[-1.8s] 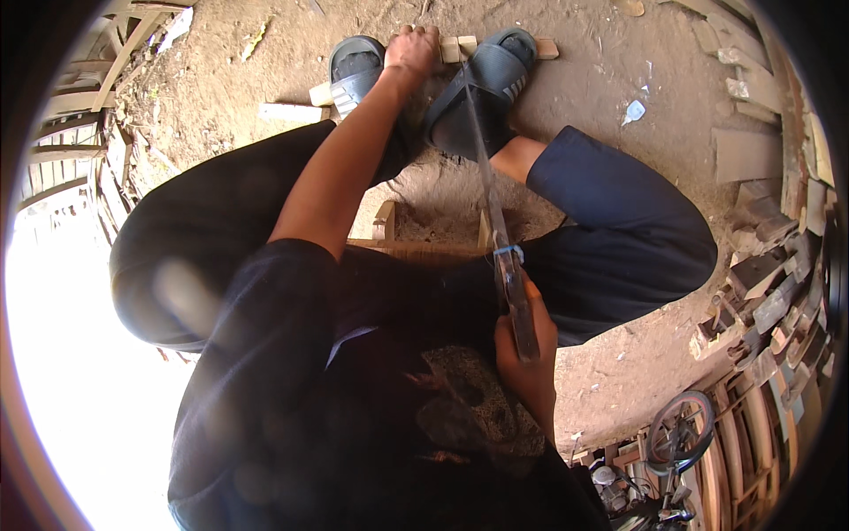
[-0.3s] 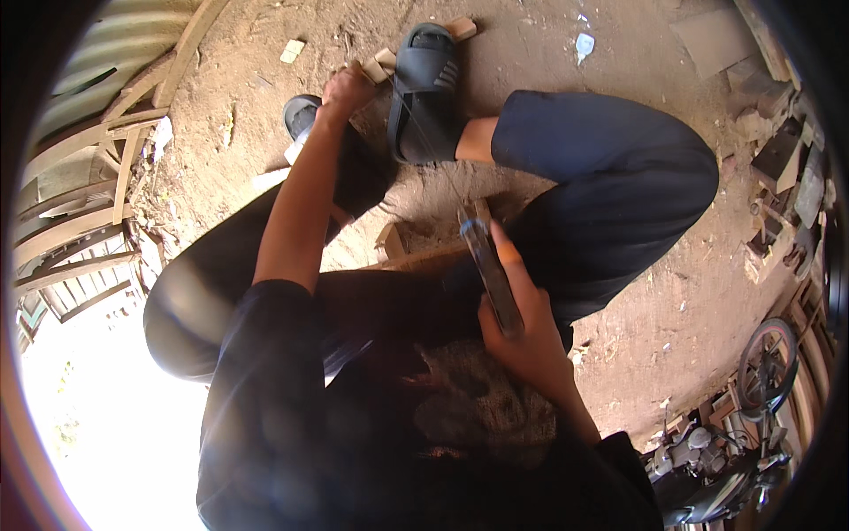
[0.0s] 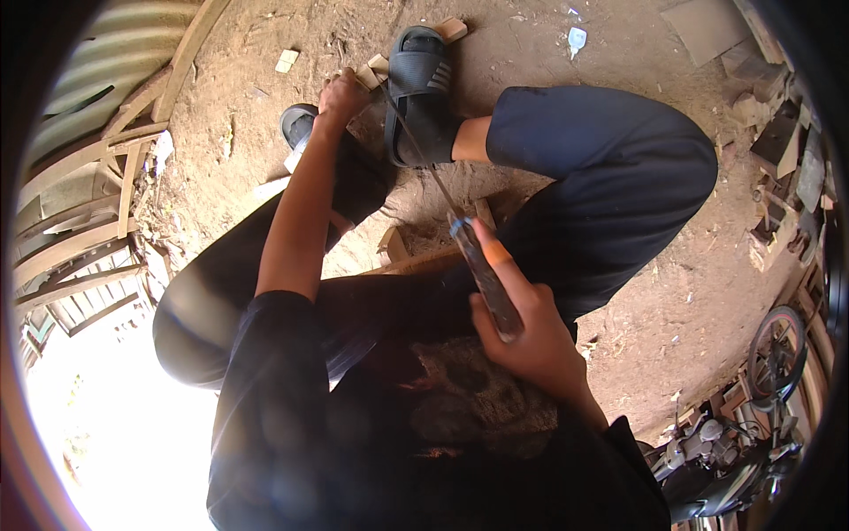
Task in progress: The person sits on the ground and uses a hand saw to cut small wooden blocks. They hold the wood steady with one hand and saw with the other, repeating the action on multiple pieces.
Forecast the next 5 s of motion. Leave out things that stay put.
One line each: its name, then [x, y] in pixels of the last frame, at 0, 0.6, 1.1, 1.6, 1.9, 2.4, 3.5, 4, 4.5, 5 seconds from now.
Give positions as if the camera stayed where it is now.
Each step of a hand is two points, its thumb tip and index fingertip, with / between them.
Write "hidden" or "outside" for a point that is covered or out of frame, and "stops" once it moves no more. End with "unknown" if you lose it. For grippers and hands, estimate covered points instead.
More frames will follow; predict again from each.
hand saw with wooden handle: [454, 216] [431, 181] [432, 163] [455, 197] [457, 195] [447, 168] [466, 191] [463, 203] [445, 173] [458, 214]
left hand: [371, 92]/[350, 79] [383, 89]/[357, 76] [381, 87]/[363, 73] [390, 82]/[367, 69] [386, 78]/[369, 67] [395, 83]/[371, 68] [387, 84]/[369, 80] [381, 90]/[371, 82] [378, 89]/[370, 77] [378, 88]/[364, 81]
right hand: [474, 299]/[484, 209] [470, 299]/[449, 195] [511, 249]/[495, 164] [497, 287]/[500, 240] [499, 287]/[504, 245] [498, 258]/[501, 217] [527, 291]/[526, 236] [515, 297]/[510, 237] [490, 266]/[485, 210] [490, 294]/[492, 237]

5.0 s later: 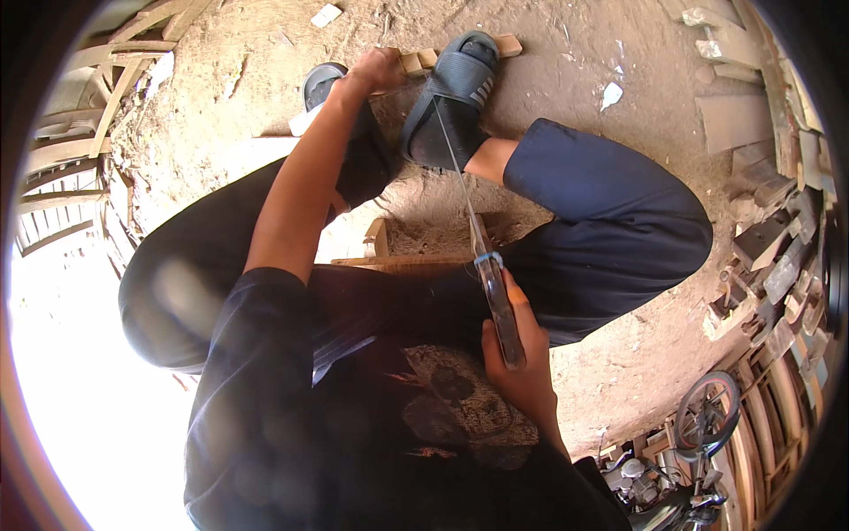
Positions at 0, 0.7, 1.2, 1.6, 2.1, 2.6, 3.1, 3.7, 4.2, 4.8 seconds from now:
hand saw with wooden handle: [478, 235] [482, 217] [477, 216] [480, 214] [447, 191] [452, 183] [468, 225] [481, 197] [474, 208] [465, 220]
right hand: [491, 317]/[506, 265] [495, 298]/[511, 240] [489, 294]/[503, 236] [498, 292]/[509, 238] [471, 275]/[475, 227] [473, 275]/[483, 224] [484, 307]/[498, 255] [504, 286]/[515, 240] [497, 294]/[509, 245] [479, 307]/[494, 259]

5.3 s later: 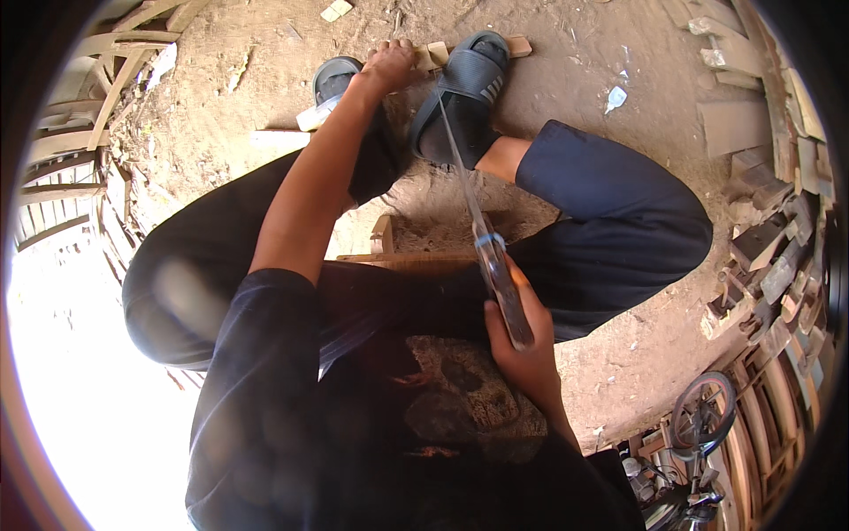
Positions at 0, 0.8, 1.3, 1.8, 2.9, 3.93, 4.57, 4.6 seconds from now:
hand saw with wooden handle: [478, 218] [486, 191] [498, 243] [508, 215] [484, 202] [479, 191] [485, 215] [490, 225]
left hand: [423, 74]/[402, 48] [434, 71]/[420, 45] [436, 72]/[420, 43] [432, 67]/[413, 43] [433, 73]/[412, 45] stops
right hand: [496, 300]/[509, 254] [502, 285]/[513, 238] [511, 323]/[524, 278] [533, 310]/[547, 259] [494, 287]/[511, 235] [490, 276]/[498, 233] [499, 296]/[507, 253] [501, 305]/[512, 261]

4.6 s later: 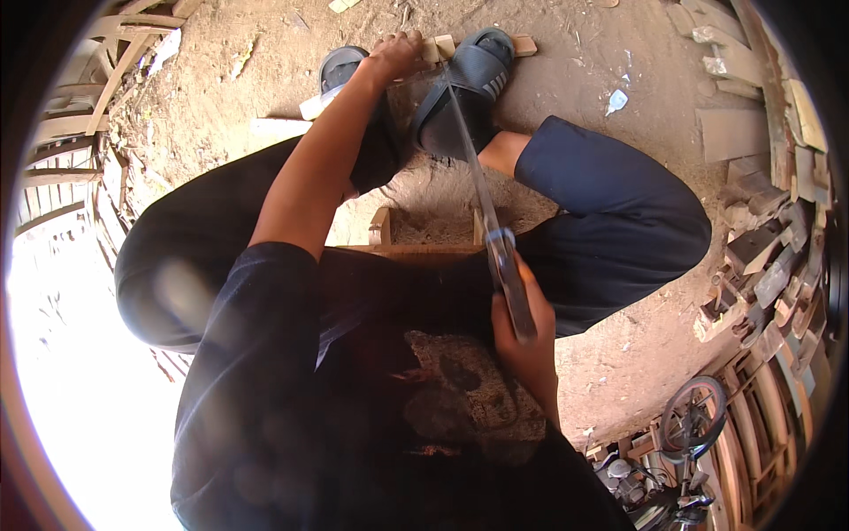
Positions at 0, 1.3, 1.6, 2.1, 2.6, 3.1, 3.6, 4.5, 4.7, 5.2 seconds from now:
hand saw with wooden handle: [490, 212] [495, 212] [491, 203] [481, 207] [485, 213] [492, 195] [504, 204] [485, 191] [492, 196] [485, 174]
left hand: [431, 67]/[414, 40] [439, 69]/[413, 41] [436, 68]/[411, 37] [433, 60]/[410, 31] [430, 60]/[410, 37] [431, 67]/[411, 37] [425, 59]/[411, 31] [416, 61]/[407, 38] [415, 64]/[404, 43] [424, 63]/[418, 41]
right hand: [500, 292]/[511, 248] [507, 287]/[519, 238] [507, 284]/[517, 234] [503, 293]/[514, 238] [501, 292]/[509, 242] [511, 284]/[521, 234] [522, 289]/[533, 238] [501, 274]/[507, 225] [508, 277]/[512, 235] [491, 249]/[502, 205]

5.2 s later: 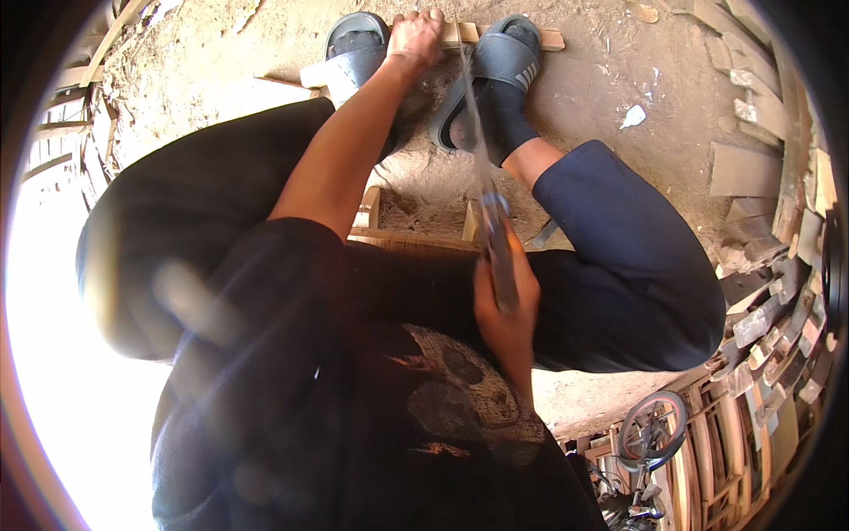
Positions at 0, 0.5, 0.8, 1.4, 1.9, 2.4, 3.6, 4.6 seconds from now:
hand saw with wooden handle: [487, 182] [491, 137] [474, 88] [470, 90] [465, 74] [467, 95] [470, 136] [474, 150]
left hand: [436, 46]/[434, 22] [444, 52]/[435, 21] [425, 56]/[423, 22] [431, 55]/[433, 26] [429, 49]/[433, 26] [432, 47]/[433, 26] [418, 50]/[419, 23] [433, 50]/[423, 23]
right hand: [481, 261]/[499, 217] [487, 246]/[509, 205] [475, 165]/[493, 130] [469, 162]/[486, 129] [463, 143]/[484, 108] [459, 171]/[473, 140] [461, 211]/[489, 163] [465, 233]/[485, 191]

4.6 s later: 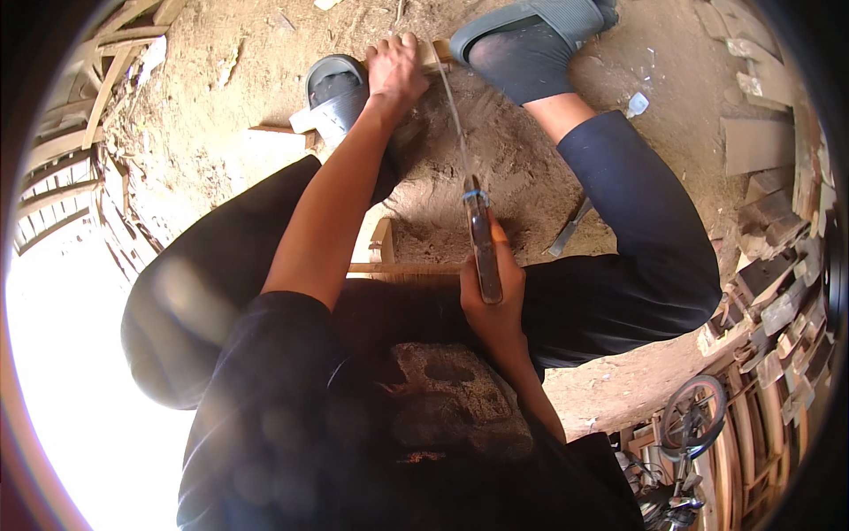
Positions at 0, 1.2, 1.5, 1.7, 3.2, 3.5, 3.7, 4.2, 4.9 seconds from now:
hand saw with wooden handle: [471, 179] [489, 201] [481, 209] [495, 261] [483, 195] [480, 203] [497, 254] [484, 190] [486, 207]
right hand: [471, 265]/[487, 220] [506, 305]/[514, 258] [502, 312]/[514, 259] [505, 338]/[522, 292] [494, 287]/[501, 233] [499, 305]/[508, 257] [513, 330]/[523, 284] [506, 291]/[514, 242] [502, 309]/[513, 259]

